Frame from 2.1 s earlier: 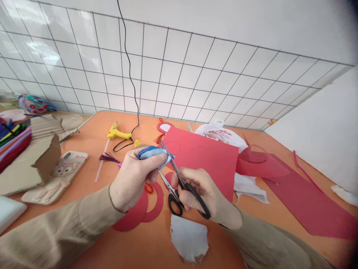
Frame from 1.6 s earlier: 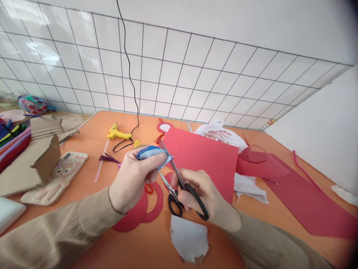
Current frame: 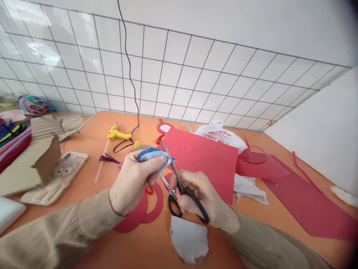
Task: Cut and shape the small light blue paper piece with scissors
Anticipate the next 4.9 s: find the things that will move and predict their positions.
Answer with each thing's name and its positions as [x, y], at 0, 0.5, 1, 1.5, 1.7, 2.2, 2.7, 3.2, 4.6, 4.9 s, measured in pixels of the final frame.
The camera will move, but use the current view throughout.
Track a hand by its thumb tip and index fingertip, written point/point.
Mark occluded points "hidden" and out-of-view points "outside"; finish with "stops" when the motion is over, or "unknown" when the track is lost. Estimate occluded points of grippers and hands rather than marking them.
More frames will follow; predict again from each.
left hand: [169, 155]/[161, 169] [169, 158]/[159, 171] [170, 157]/[162, 169] [169, 156]/[156, 171] [168, 157]/[160, 172] [169, 157]/[158, 173] [168, 157]/[156, 175] [169, 160]/[157, 175] [169, 159]/[155, 176] [169, 159]/[154, 175]

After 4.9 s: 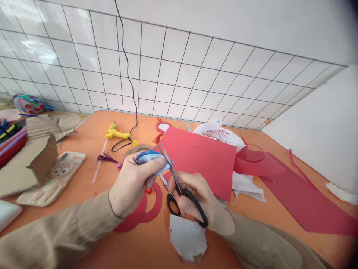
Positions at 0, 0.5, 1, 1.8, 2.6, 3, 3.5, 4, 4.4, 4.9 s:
left hand: [167, 157]/[152, 174] [167, 159]/[158, 174] [167, 161]/[158, 175] [168, 161]/[157, 174] [168, 161]/[153, 171] [162, 164]/[155, 170] [161, 166]/[157, 171] [159, 169]/[154, 171] stops
right hand: [176, 202]/[172, 196] [176, 206]/[170, 195] [176, 206]/[170, 194] [178, 203]/[172, 196] [178, 200]/[175, 196] [178, 200]/[176, 197] [179, 201]/[175, 197] [181, 205]/[177, 201] stops

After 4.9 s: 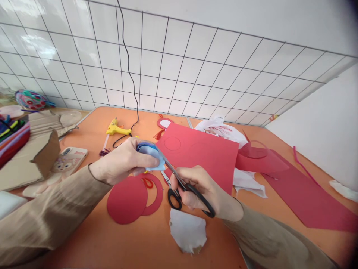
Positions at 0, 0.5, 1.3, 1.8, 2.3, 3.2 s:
left hand: [160, 165]/[154, 168] [157, 167]/[147, 167] unknown

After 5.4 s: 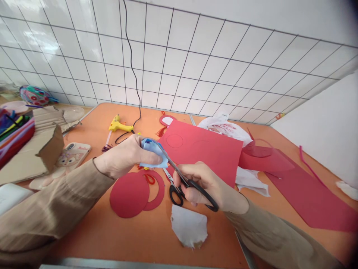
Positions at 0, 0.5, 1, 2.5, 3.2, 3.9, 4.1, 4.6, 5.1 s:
small light blue paper piece: hidden [154, 151] [153, 153] [152, 157] [151, 157] [151, 159] [151, 159] [153, 149] [154, 148]
right hand: [178, 195]/[182, 191] [179, 199]/[182, 192] [175, 197]/[184, 192] [178, 201]/[189, 193] [177, 202]/[185, 194] [177, 200]/[185, 193] [176, 199]/[186, 194] [170, 190]/[181, 187] [170, 188]/[182, 185]

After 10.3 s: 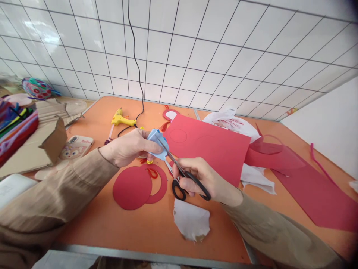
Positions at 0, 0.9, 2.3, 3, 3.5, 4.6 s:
small light blue paper piece: [158, 143] [158, 142] [159, 142] [160, 143] [159, 142] [154, 132]
large black-handled scissors: [181, 170] [181, 169] [181, 171] [181, 171] [180, 170] [182, 161]
left hand: [165, 153]/[158, 153] [168, 150]/[164, 150] [167, 153]/[162, 152] [166, 153]/[161, 153] [168, 151]/[164, 149] [166, 135]/[160, 140]
right hand: [176, 183]/[180, 181] [170, 181]/[178, 179] [176, 185]/[176, 179] [182, 184]/[175, 179] [181, 185]/[175, 177] [188, 173]/[177, 174]

